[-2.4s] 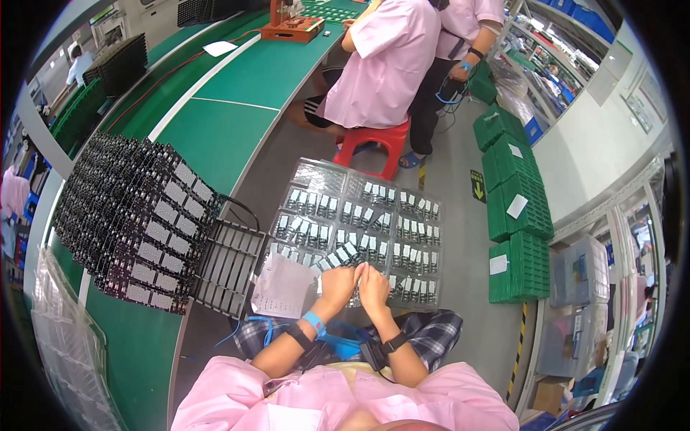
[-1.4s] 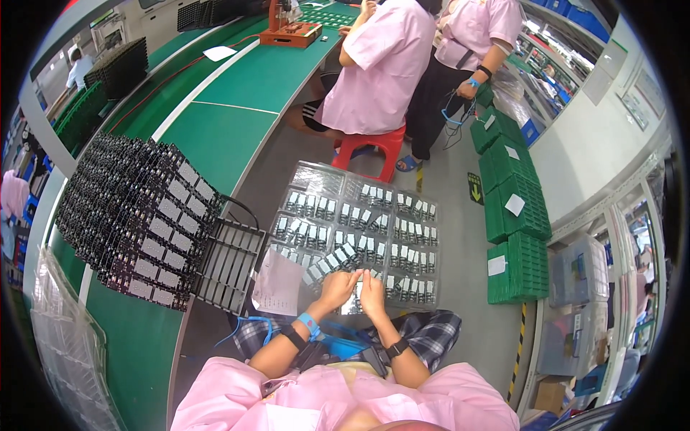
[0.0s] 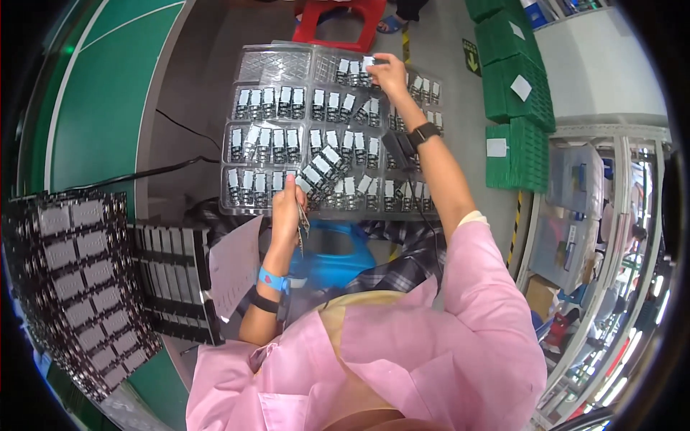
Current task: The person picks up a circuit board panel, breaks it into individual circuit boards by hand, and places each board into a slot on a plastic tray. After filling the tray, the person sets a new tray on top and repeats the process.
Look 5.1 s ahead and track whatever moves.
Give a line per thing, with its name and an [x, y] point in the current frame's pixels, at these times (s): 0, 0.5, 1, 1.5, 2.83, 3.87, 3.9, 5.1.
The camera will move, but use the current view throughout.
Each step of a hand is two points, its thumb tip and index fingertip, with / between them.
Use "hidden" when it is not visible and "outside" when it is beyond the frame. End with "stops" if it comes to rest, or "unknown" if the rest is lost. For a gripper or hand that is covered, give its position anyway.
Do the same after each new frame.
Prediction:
circuit board strip, black with white patches: [303, 221] [309, 217] [321, 216] [323, 219] hidden hidden hidden hidden
small circuit board: [369, 68] [337, 69] hidden hidden hidden hidden hidden hidden
small circuit board: hidden hidden hidden hidden [313, 123] [297, 67] stops
left hand: [289, 175]/[298, 203] [293, 164]/[306, 197] [309, 171]/[312, 201] [312, 175]/[316, 203] [253, 155]/[269, 169] [289, 170]/[293, 172] [288, 174]/[293, 174] [318, 212]/[310, 192]
right hand: [366, 69]/[374, 58] [334, 63]/[344, 59] [341, 108]/[349, 98] [326, 75]/[342, 57] [320, 122]/[318, 105] [287, 195]/[288, 181] [289, 198]/[289, 186] [333, 180]/[324, 185]

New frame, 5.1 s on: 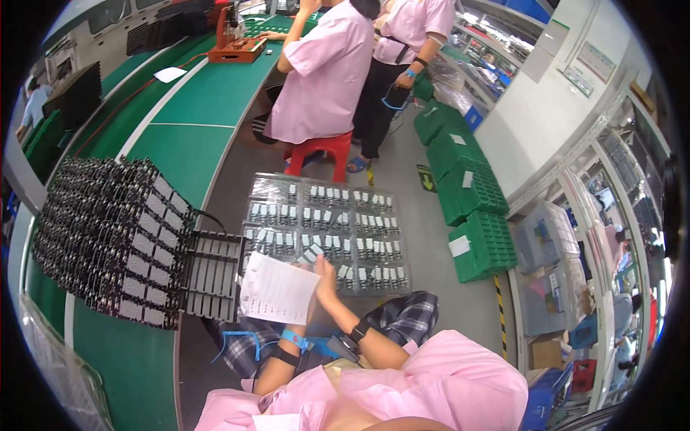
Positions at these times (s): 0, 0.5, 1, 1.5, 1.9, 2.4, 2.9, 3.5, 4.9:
circuit board strip, black with white patches: hidden hidden hidden [286, 276] [262, 205] [268, 190] [276, 190] stops
small circuit board: hidden hidden [328, 207] [286, 190] stops
left hand: [309, 281]/[303, 267] [309, 295]/[305, 285] [285, 296]/[282, 291] [279, 264]/[279, 265] [262, 205]/[254, 199] [266, 190]/[264, 183] [309, 202]/[303, 193] [328, 278]/[317, 255] [332, 268]/[326, 278]
right hand: [319, 257]/[313, 267] [341, 254]/[331, 273] [327, 209]/[326, 198] [284, 190]/[284, 182] [299, 191]/[300, 183] [393, 276]/[394, 273] [373, 301]/[374, 299] [364, 305]/[364, 306] [334, 264]/[336, 267]

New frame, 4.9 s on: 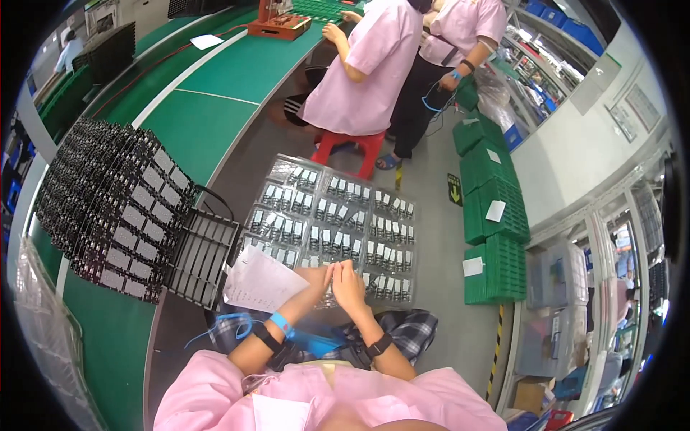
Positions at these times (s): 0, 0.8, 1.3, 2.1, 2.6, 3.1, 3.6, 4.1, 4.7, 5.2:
long circuit board strip, black with white patches: hidden [290, 270] [293, 280] [304, 257] [326, 277] [322, 290] [284, 289] [282, 287] [286, 282] [319, 290]
small circuit board: hidden [343, 218] [291, 164] [281, 170] [281, 170] [281, 170] [281, 170] hidden hidden hidden
small circuit board: hidden hidden hidden hidden hidden [333, 272] [311, 179] [284, 159] hidden hidden
left hand: [333, 269]/[326, 278] [283, 222]/[286, 247] [283, 235]/[286, 256] [288, 236]/[290, 235] [323, 259]/[318, 271] [315, 257]/[313, 274] [268, 244]/[275, 264] [270, 242]/[275, 263] [269, 239]/[277, 259] [308, 264]/[317, 272]
right hand: [337, 266]/[339, 269] [343, 199]/[339, 211] [285, 164]/[294, 158] [302, 250]/[304, 261] [331, 266]/[333, 272] [337, 257]/[332, 273] [307, 182]/[312, 174] [281, 166]/[287, 158] [291, 216]/[292, 213] [313, 311]/[311, 297]

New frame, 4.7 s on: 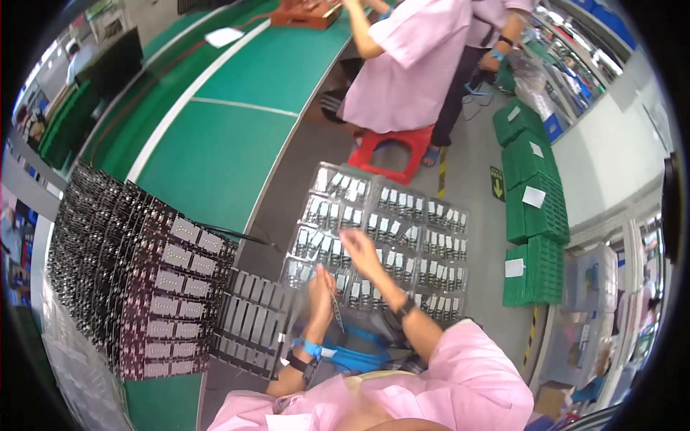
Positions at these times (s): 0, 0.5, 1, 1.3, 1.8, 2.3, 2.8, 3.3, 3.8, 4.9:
long circuit board strip, black with white patches: [335, 307] [371, 318] [383, 329] [371, 331] [369, 328] [363, 326] [360, 330] [458, 329] hidden [537, 350]
clear plastic compartment tray: [75, 372] [75, 372] [75, 372] [75, 372] [110, 425] hidden hidden [132, 402] [447, 410] [435, 329]
left hand: [318, 267]/[327, 288] [361, 293]/[368, 296] [281, 362]/[283, 350] outside outside/[122, 430] unknown
right hand: [341, 240]/[341, 234] [365, 341]/[363, 325] [382, 326]/[374, 322] [369, 335]/[364, 330] [367, 331]/[365, 329] [362, 330]/[359, 324] [360, 338]/[358, 332] [460, 333]/[450, 319] [540, 372]/[553, 361] [530, 360]/[530, 344]

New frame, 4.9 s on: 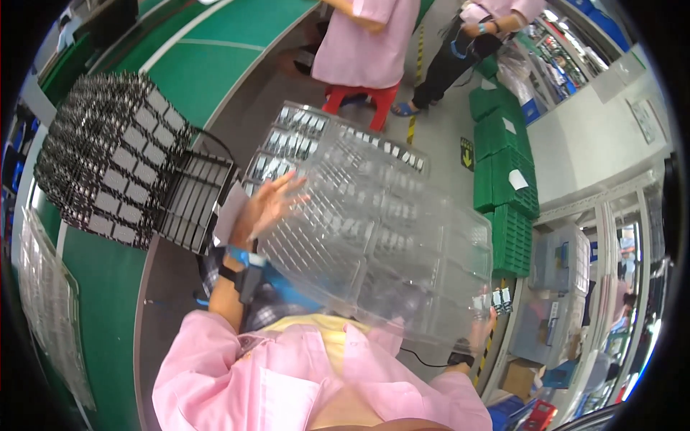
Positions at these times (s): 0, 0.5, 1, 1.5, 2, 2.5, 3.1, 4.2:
long circuit board strip, black with white patches: [500, 301] [483, 230] [441, 222] [426, 239] [407, 238] [377, 236] [351, 245] [329, 266]
clear plastic compartment tray: [377, 242] [354, 200] [340, 183] stops
left hand: [280, 185]/[292, 171] [252, 172]/[256, 149] [251, 171]/[249, 154] [247, 177]/[244, 162] [266, 175]/[258, 155] [359, 237]/[357, 222] [344, 226]/[342, 206] [343, 243]/[333, 246]
right hand: [493, 310]/[492, 295] [475, 241]/[477, 226] [427, 231]/[439, 219] [417, 237]/[430, 229] [419, 233]/[432, 227] [376, 240]/[375, 227] [374, 242]/[376, 235] [349, 235]/[339, 248]

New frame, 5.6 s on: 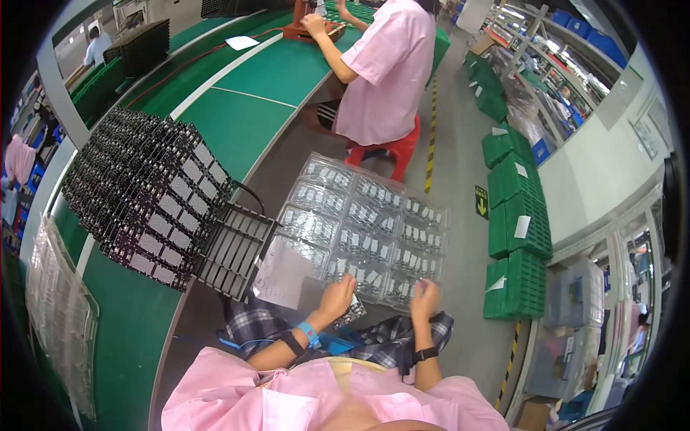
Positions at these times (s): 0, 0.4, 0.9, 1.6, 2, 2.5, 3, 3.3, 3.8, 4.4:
long circuit board strip, black with white patches: [350, 310] [362, 303] [359, 307] [355, 313] [359, 319] [350, 298] [357, 302] [356, 299] [349, 305] [351, 296]
small circuit board: [418, 289] [369, 301] [401, 292] [437, 281] [423, 285] [431, 296] [431, 296] [431, 296] hidden hidden
small circuit board: hidden hidden hidden hidden hidden hidden hidden [368, 305] [423, 307] [432, 295]
left hand: [356, 282]/[353, 286] [364, 290]/[357, 287] [372, 297]/[361, 304] [363, 283]/[359, 302] [361, 291]/[361, 306] [354, 285]/[350, 281] [356, 283]/[353, 294] [353, 281]/[354, 294] [352, 292]/[353, 300] [352, 300]/[349, 297]
right hand: [418, 285]/[427, 283] [371, 293]/[368, 299] [374, 292]/[368, 300] [433, 279]/[432, 285] [418, 284]/[425, 280] [357, 291]/[351, 298] [370, 284]/[364, 295] [384, 287]/[372, 298] [428, 299]/[428, 295] [427, 299]/[443, 294]

